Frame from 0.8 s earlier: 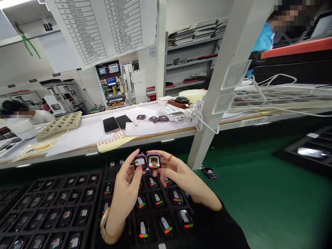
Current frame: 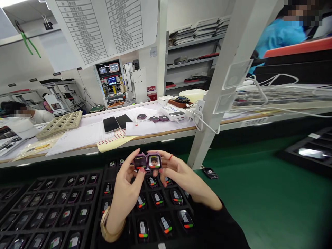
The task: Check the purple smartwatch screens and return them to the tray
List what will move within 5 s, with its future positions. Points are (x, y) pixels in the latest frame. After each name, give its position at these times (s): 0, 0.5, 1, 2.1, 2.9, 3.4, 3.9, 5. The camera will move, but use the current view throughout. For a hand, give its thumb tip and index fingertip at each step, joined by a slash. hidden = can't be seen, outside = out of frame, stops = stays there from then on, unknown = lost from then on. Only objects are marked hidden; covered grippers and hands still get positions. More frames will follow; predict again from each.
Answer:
purple smartwatch: (154, 161) (154, 161) (154, 162) (154, 160) (155, 160) (155, 161) (155, 161) (175, 163)
purple smartwatch: (140, 163) (140, 163) (140, 162) (139, 162) (139, 161) (139, 163) (141, 163) (119, 162)
left hand: (144, 166)/(138, 150) (145, 168)/(139, 150) (146, 168)/(138, 151) (144, 165)/(137, 150) (146, 166)/(139, 150) (141, 164)/(138, 151) (145, 168)/(139, 151) (124, 167)/(117, 154)
right hand: (158, 172)/(147, 153) (159, 172)/(147, 154) (154, 169)/(147, 152) (152, 165)/(147, 151) (154, 165)/(147, 151) (154, 160)/(147, 153) (153, 168)/(147, 153) (174, 170)/(168, 153)

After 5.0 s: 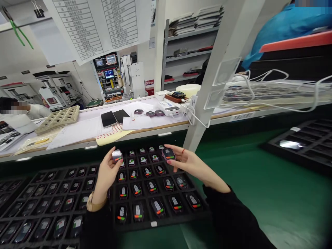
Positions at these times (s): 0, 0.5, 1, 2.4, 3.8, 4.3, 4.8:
purple smartwatch: (169, 154) (175, 166) stops
purple smartwatch: (117, 155) (110, 165) (117, 163) hidden hidden hidden hidden
purple smartwatch: (198, 162) (198, 162) (204, 162) (112, 168) hidden (91, 179) (102, 192)
left hand: (122, 159)/(114, 147) (114, 165)/(110, 161) (124, 162)/(121, 155) (118, 157)/(119, 155) (98, 142)/(99, 143) (109, 180)/(103, 163) (124, 195)/(120, 170)
right hand: (166, 161)/(162, 146) (175, 167)/(171, 160) (199, 158)/(205, 153) (127, 155)/(119, 151) (97, 140)/(100, 142) (100, 172)/(102, 175) (117, 185)/(116, 188)

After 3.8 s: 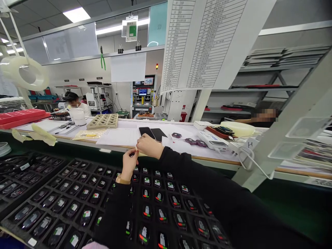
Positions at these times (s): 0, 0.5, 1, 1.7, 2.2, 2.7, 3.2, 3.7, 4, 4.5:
purple smartwatch: hidden (143, 180) (164, 196) (188, 195) (189, 193) (194, 191) (192, 190) (181, 192) (173, 200) (160, 205)
left hand: (138, 149)/(138, 150) (149, 188)/(144, 170) (172, 209)/(168, 183) (196, 207)/(186, 183) (202, 198)/(187, 178) (202, 201)/(191, 177) (200, 199)/(188, 176) (192, 200)/(178, 179) (182, 207)/(170, 186) (169, 214)/(159, 191)
right hand: (139, 147)/(140, 149) (148, 177)/(149, 181) (176, 196)/(171, 198) (240, 221)/(250, 230) (258, 219)/(271, 228) (263, 218)/(275, 225) (260, 217)/(282, 233) (230, 193)/(229, 197) (175, 162)/(171, 162) (158, 152)/(156, 145)

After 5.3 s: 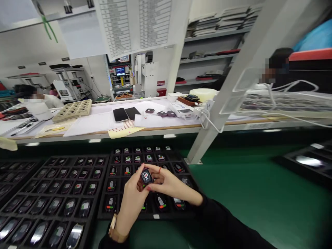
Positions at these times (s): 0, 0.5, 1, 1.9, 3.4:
purple smartwatch: (147, 177) (196, 163) (207, 162) stops
purple smartwatch: (128, 159) (128, 159) (128, 159) (128, 159) (148, 149)
purple smartwatch: (161, 157) (161, 157) (161, 157) (161, 157) (163, 149)
left hand: (147, 186)/(144, 165) (152, 189)/(146, 176) (139, 178)/(135, 170) (130, 154)/(127, 152) (147, 149)/(146, 138)
right hand: (146, 189)/(140, 165) (194, 166)/(194, 158) (211, 162)/(213, 160) (156, 153)/(157, 151) (160, 145)/(155, 144)

